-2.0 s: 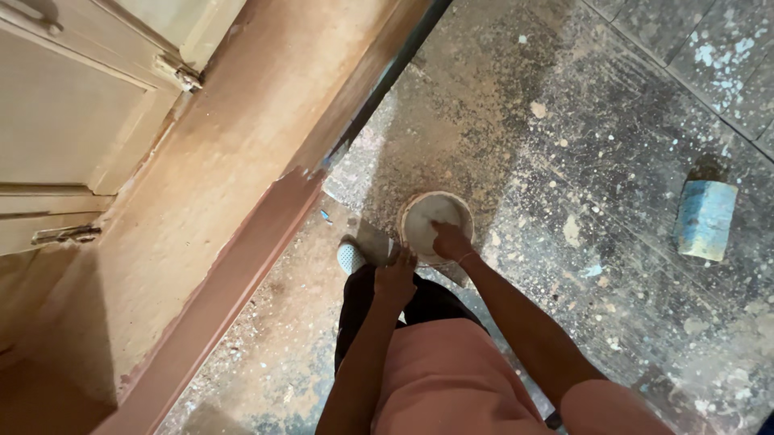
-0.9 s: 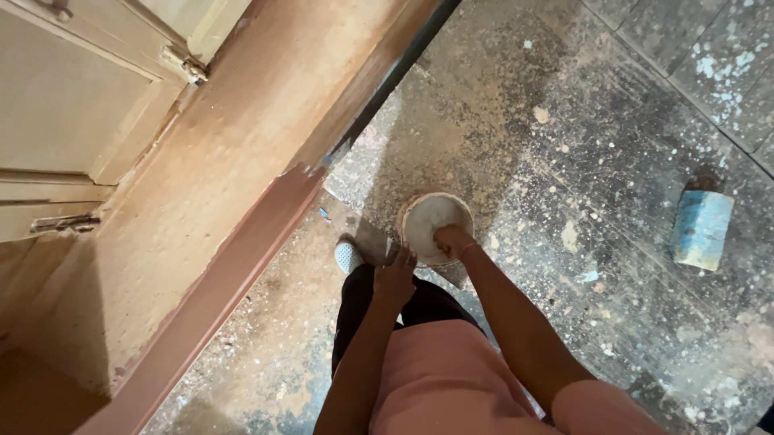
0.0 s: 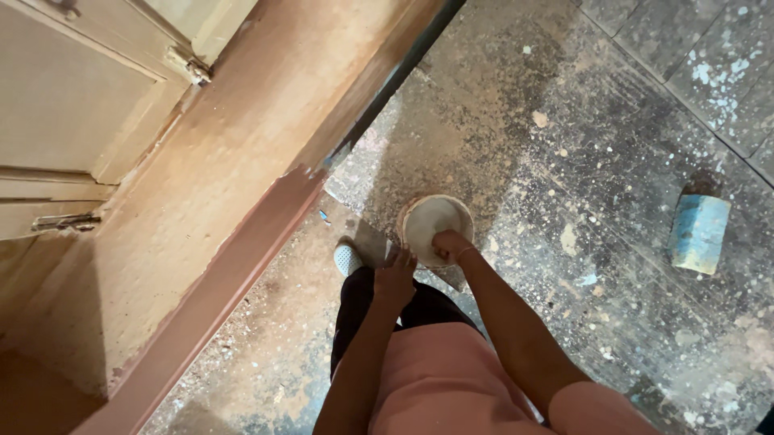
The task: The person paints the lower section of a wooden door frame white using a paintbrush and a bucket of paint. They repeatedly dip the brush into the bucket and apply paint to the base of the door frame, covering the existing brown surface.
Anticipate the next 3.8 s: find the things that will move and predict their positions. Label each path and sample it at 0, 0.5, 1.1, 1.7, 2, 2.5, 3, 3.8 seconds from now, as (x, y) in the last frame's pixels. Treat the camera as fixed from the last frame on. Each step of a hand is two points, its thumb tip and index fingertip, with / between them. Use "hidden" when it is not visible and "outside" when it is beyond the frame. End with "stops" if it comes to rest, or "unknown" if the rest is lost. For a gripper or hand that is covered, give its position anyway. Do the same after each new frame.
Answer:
wooden-handled paintbrush: (439, 234) (447, 224) (424, 239) (428, 218) (444, 224) (444, 231) (425, 225) (431, 213)
left hand: (410, 284)/(414, 254) (407, 284)/(412, 255) (409, 284)/(412, 256) (407, 282)/(412, 258) (406, 282)/(411, 257) (405, 277)/(410, 256) (404, 275)/(409, 257) (409, 263)/(410, 254)
right hand: (423, 236)/(428, 238) (450, 235)/(450, 238) (432, 248)/(420, 240) (439, 230)/(430, 221) (436, 242)/(439, 241) (453, 236)/(445, 231) (428, 243)/(421, 221) (442, 224)/(432, 213)

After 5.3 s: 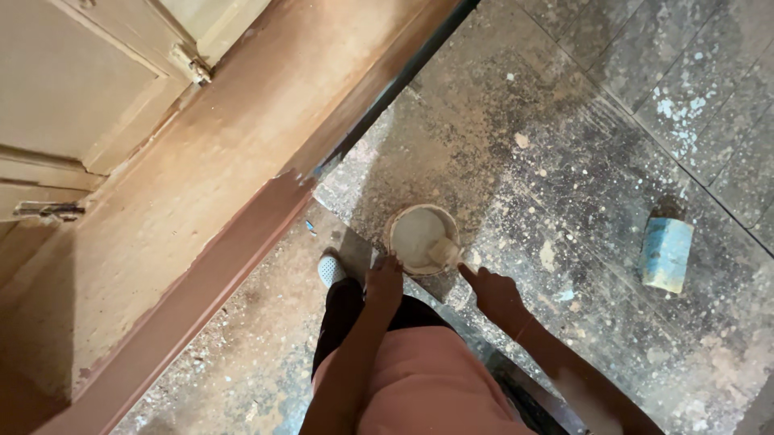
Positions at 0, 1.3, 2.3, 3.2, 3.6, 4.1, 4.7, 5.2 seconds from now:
wooden-handled paintbrush: (453, 259) (465, 261) (474, 269) (476, 273) (431, 241) (313, 176) (258, 64) (263, 66)
left hand: (398, 270)/(397, 263) (401, 269)/(399, 261) (399, 259)/(398, 251) (379, 273)/(389, 249) (314, 239)/(300, 206) (259, 229)/(224, 206) (249, 194)/(206, 178) (252, 198)/(204, 183)
right hand: (485, 287)/(462, 263) (496, 275)/(485, 273) (494, 287)/(503, 285) (490, 294)/(493, 291) (430, 275)/(435, 271) (336, 212)/(334, 187) (285, 85)/(269, 65) (292, 84)/(281, 67)

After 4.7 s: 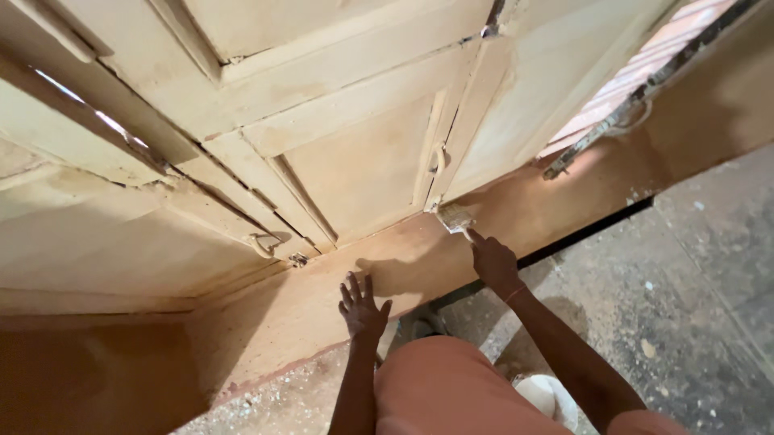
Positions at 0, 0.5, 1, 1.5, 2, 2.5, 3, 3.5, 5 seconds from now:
wooden-handled paintbrush: (461, 225) (459, 224) (490, 266) (451, 231) (470, 256) (453, 244) (445, 244) (446, 268) (421, 233)
right hand: (473, 247)/(468, 229) (475, 246)/(471, 230) (506, 289)/(500, 271) (465, 252)/(460, 238) (489, 279)/(482, 260) (470, 268)/(466, 250) (461, 274)/(455, 247) (464, 288)/(456, 271) (434, 252)/(434, 234)

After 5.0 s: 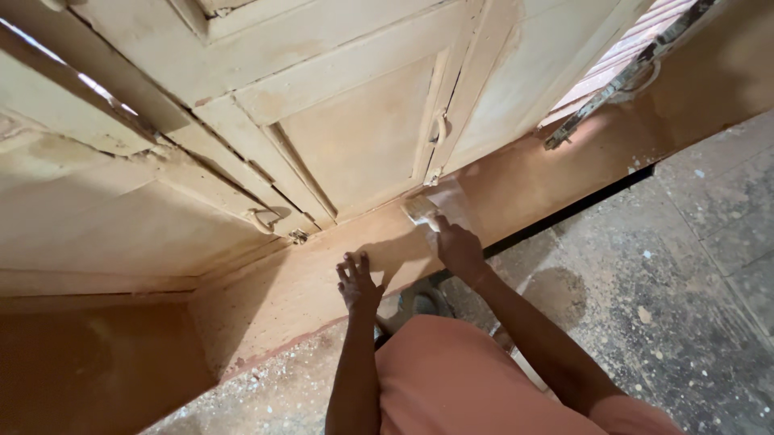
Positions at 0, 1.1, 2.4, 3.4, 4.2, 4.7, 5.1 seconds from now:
wooden-handled paintbrush: (427, 215) (467, 269) (425, 272) (391, 274) (380, 264) (403, 255) (398, 254)
left hand: (384, 287)/(362, 253) (382, 287)/(362, 252) (360, 285)/(357, 256) (340, 302)/(321, 278) (344, 299)/(323, 282) (343, 305)/(324, 284) (343, 306)/(323, 284)
right hand: (439, 234)/(440, 216) (490, 279)/(488, 277) (427, 296)/(432, 293) (410, 273)/(415, 273) (392, 259)/(394, 260) (411, 257)/(409, 245) (398, 251)/(405, 253)

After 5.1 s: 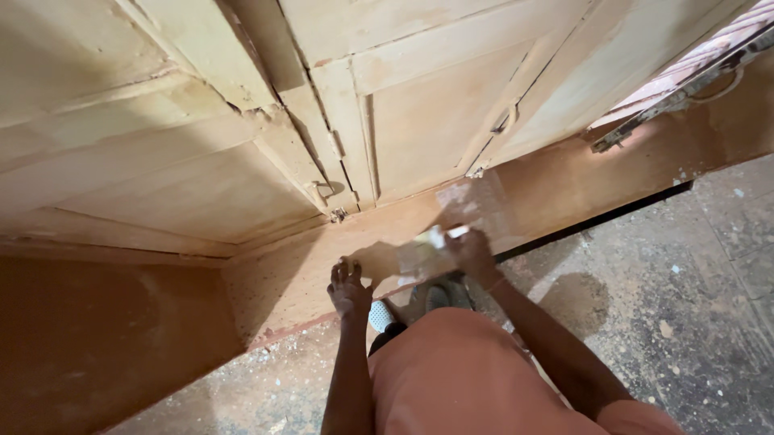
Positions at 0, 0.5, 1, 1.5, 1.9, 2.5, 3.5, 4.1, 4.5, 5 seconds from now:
wooden-handled paintbrush: (440, 237) (407, 245) (447, 203) (451, 195) (386, 231) (458, 228) (563, 376) (546, 379) (552, 381) (581, 416)
left hand: (374, 285)/(356, 261) (376, 283)/(359, 261) (374, 284)/(357, 261) (375, 282)/(357, 260) (370, 282)/(356, 256) (366, 277)/(351, 252) (448, 354)/(454, 321) (455, 392)/(455, 356) (454, 397)/(450, 360) (440, 390)/(443, 352)
right hand: (441, 234)/(447, 237) (409, 248)/(414, 245) (445, 209)/(451, 203) (452, 191)/(456, 190) (395, 235)/(396, 234) (446, 255)/(449, 232) (576, 384)/(575, 383) (548, 375)/(553, 375) (562, 385)/(559, 381) (602, 425)/(601, 417)

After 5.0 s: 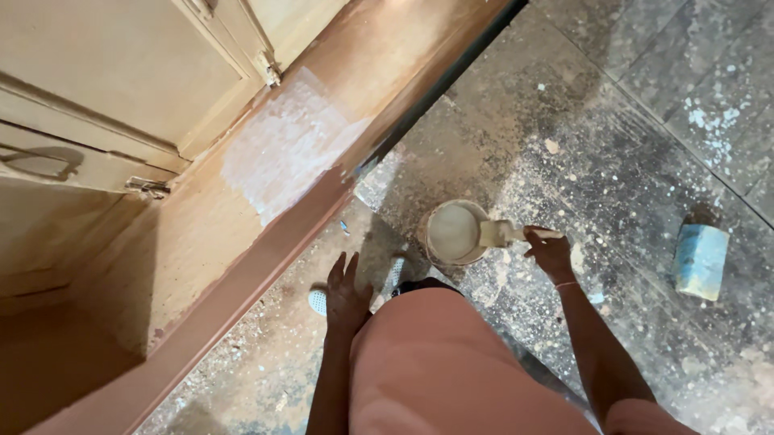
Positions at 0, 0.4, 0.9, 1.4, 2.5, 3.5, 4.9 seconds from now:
wooden-handled paintbrush: (509, 234) (507, 232) (500, 246) (521, 222) (243, 238) (245, 234) (232, 223)
left hand: (372, 287)/(355, 256) (334, 292)/(315, 262) (293, 284)/(268, 262) (266, 288)/(227, 272) (275, 296)/(238, 280) (270, 291)/(242, 275) (271, 291)/(248, 277)
right hand: (527, 231)/(525, 225) (539, 230)/(533, 231) (527, 250)/(534, 246) (556, 231)/(537, 232) (243, 218)/(254, 224) (252, 217)/(257, 218) (232, 211)/(239, 209)

